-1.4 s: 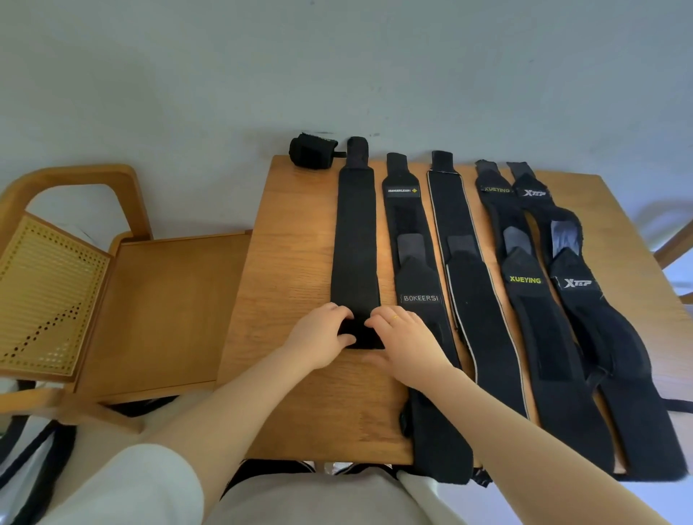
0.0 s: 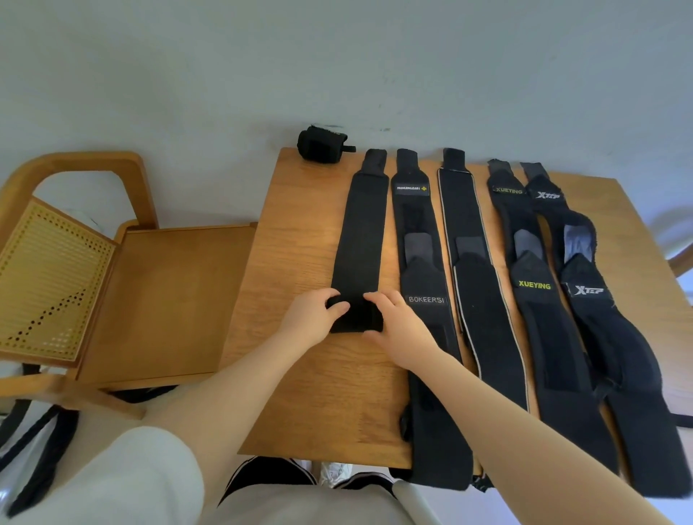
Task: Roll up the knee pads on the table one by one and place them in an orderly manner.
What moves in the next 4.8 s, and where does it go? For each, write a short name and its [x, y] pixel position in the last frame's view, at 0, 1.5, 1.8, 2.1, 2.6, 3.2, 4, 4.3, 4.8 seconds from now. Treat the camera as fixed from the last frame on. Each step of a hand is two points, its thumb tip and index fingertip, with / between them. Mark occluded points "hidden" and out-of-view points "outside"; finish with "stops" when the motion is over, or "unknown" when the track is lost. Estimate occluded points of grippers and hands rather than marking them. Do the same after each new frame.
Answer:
black knee wrap with white JINCYO logo: [361, 249] [266, 266] [247, 262] [239, 262] [225, 251] [247, 253] [267, 242] [290, 230] [341, 26]
left hand: [345, 298]/[336, 283] [258, 268]/[277, 253] [239, 263]/[262, 243] [227, 271]/[252, 246] [219, 256]/[250, 233] [227, 237]/[247, 207] [251, 239]/[267, 182] [282, 210]/[287, 130] outside
right hand: [362, 328]/[363, 288] [266, 266]/[277, 255] [264, 274]/[264, 272] [272, 254]/[274, 248] [215, 272]/[244, 211] [233, 235]/[272, 222] [270, 221]/[299, 202] [306, 169]/[321, 179] outside

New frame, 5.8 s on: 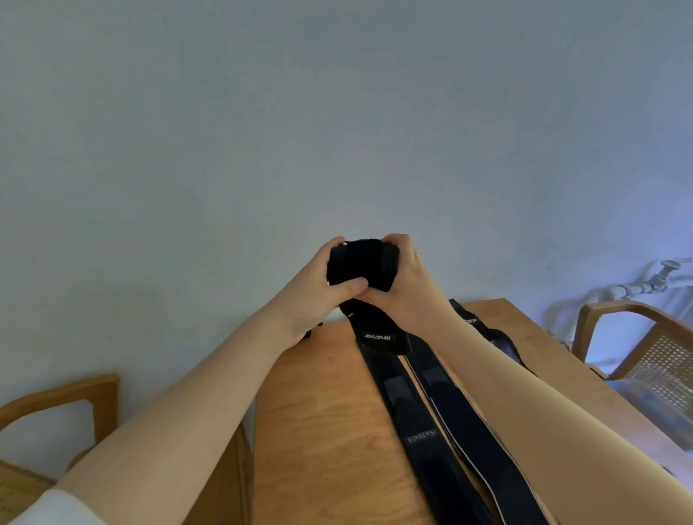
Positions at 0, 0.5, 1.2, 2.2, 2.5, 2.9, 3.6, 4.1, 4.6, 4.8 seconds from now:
black knee wrap with white JINCYO logo: [366, 281] [383, 356] [414, 357] [377, 426] [386, 501] [382, 500] [367, 494] [367, 491] [392, 425] [392, 431]
left hand: [367, 278]/[351, 235] [374, 311]/[367, 289] [401, 357]/[394, 313] [367, 418]/[371, 438] [385, 500]/[374, 440] outside/[377, 447] outside/[351, 448] [374, 524]/[345, 451] [384, 432]/[364, 398] [404, 434]/[384, 409]
right hand: [350, 282]/[379, 240] [390, 331]/[388, 286] [424, 337]/[415, 306] [377, 429]/[374, 394] [366, 486]/[383, 475] [364, 485]/[377, 460] [381, 488]/[381, 487] [375, 480]/[370, 481] [387, 447]/[385, 398] [389, 440]/[387, 404]

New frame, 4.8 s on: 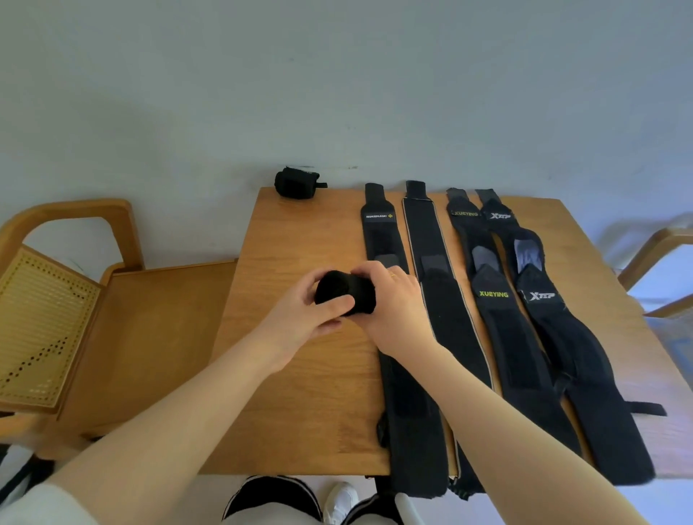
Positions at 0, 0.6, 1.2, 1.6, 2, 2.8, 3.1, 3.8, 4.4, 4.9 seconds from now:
black knee wrap with white JINCYO logo: [344, 293] [341, 234] [330, 200] [331, 179] stops
black knee wrap pair with grey-striped underside: [403, 373] [403, 373] [403, 373] [403, 373] [403, 373] [390, 342] [388, 333] [379, 325] stops
left hand: [355, 299]/[346, 272] [341, 262]/[328, 219] [317, 198]/[317, 174] [305, 201]/[305, 168] [323, 224]/[327, 196] [406, 288]/[389, 276] [391, 281]/[389, 270] [374, 294]/[380, 254] [386, 314]/[361, 289] [402, 422]/[377, 422]
right hand: [343, 303]/[351, 268] [349, 253]/[340, 250] [330, 205]/[336, 188] [339, 189]/[339, 177] [381, 237]/[384, 223] [409, 309]/[403, 292] [387, 303]/[389, 277] [369, 294]/[372, 263] [400, 375]/[395, 374] [402, 447]/[390, 446]

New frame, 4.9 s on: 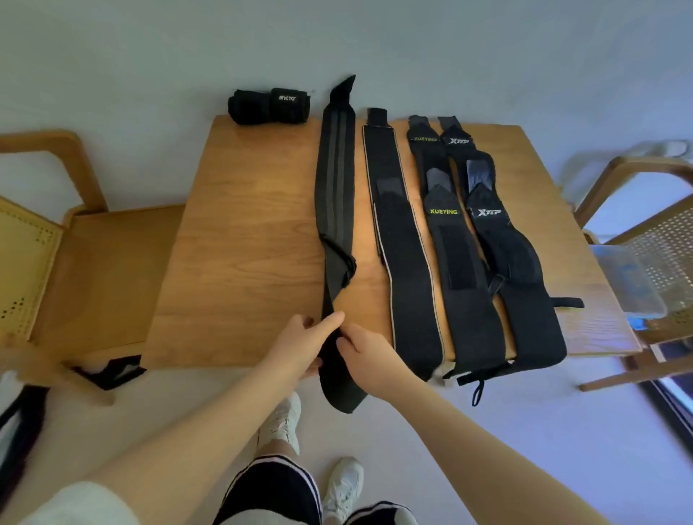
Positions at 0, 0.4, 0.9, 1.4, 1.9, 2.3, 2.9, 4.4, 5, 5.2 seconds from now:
left hand: [340, 311]/[323, 319] [324, 322]/[329, 317] [331, 389]/[330, 378] [314, 410]/[321, 389] [313, 430]/[324, 406] [308, 426]/[319, 411] [310, 428]/[317, 419] [329, 382]/[331, 382] [341, 360]/[341, 354] [337, 355]/[338, 348]
right hand: [340, 332]/[333, 335] [364, 362]/[378, 333] [354, 400]/[359, 392] [348, 416]/[342, 403] [329, 421]/[344, 394] [328, 438]/[339, 405] [328, 413]/[345, 390] [342, 377]/[342, 371] [358, 353]/[358, 346] [355, 349]/[362, 341]

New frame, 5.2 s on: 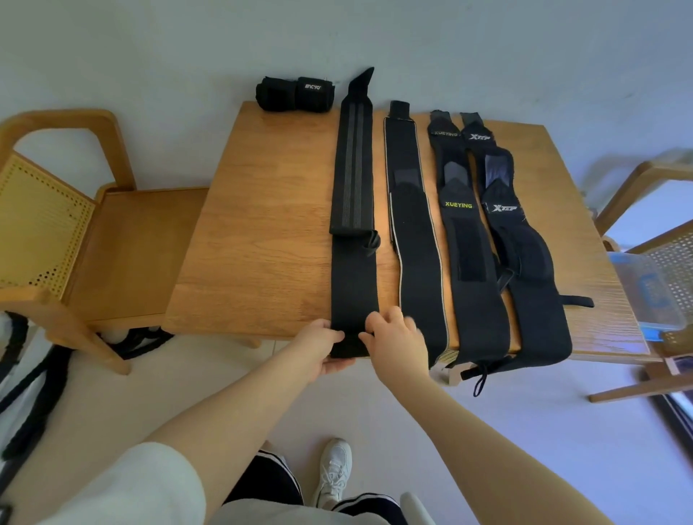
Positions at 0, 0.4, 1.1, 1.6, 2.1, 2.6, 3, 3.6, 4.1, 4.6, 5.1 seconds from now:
black knee wrap pair with grey-striped underside: [353, 225] [355, 219] [357, 207] [356, 202] [355, 199] [354, 192] [352, 182] [351, 183] [351, 177] [352, 174] [354, 166]
left hand: [344, 334]/[345, 327] [347, 321]/[343, 327] [352, 305]/[356, 286] [350, 294]/[353, 284] [355, 288]/[360, 275] [353, 285]/[353, 272] [347, 276]/[350, 256] [348, 275]/[356, 256] [354, 265]/[360, 251] [355, 248]/[361, 239] [355, 251]/[352, 241]
right hand: [362, 329]/[369, 323] [353, 326]/[352, 313] [364, 305]/[360, 288] [366, 295]/[363, 286] [369, 289]/[372, 280] [369, 287]/[366, 266] [368, 263]/[364, 247] [362, 302]/[359, 282] [357, 267]/[354, 245] [355, 249]/[355, 233] [355, 235]/[356, 228]

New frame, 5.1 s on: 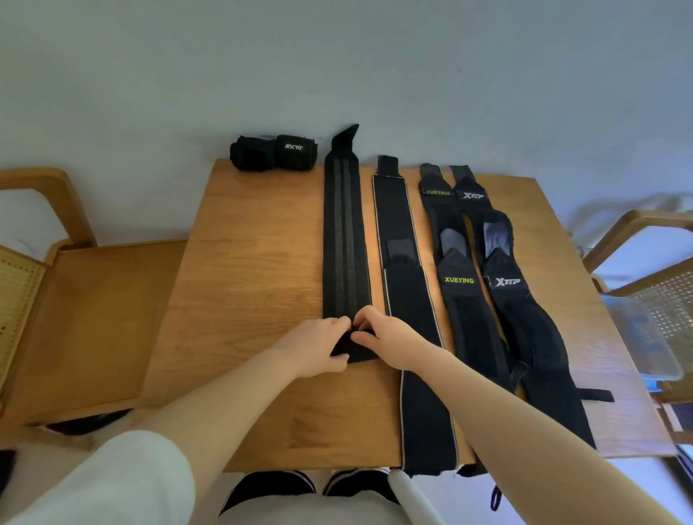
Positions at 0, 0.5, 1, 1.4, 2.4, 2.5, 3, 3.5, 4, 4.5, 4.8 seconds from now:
black knee wrap pair with grey-striped underside: [345, 251] [345, 246] [347, 261] [344, 266] [346, 267] [347, 267] [348, 268] [348, 260] [346, 251] [346, 242] [345, 235]
left hand: [351, 352]/[347, 337] [353, 324]/[355, 305] [354, 374]/[363, 350] [350, 381]/[353, 367] [357, 374]/[357, 329] [357, 374]/[359, 330] [355, 369]/[359, 340] [359, 351]/[357, 324] [354, 329]/[350, 304] [359, 319]/[348, 293] [353, 313]/[346, 277]
right hand: [351, 332]/[351, 320] [354, 326]/[354, 304] [351, 369]/[355, 359] [364, 342]/[354, 334] [357, 351]/[348, 335] [356, 349]/[349, 339] [363, 389]/[352, 344] [361, 362]/[358, 330] [357, 325]/[354, 307] [355, 318]/[346, 292] [352, 293]/[356, 282]

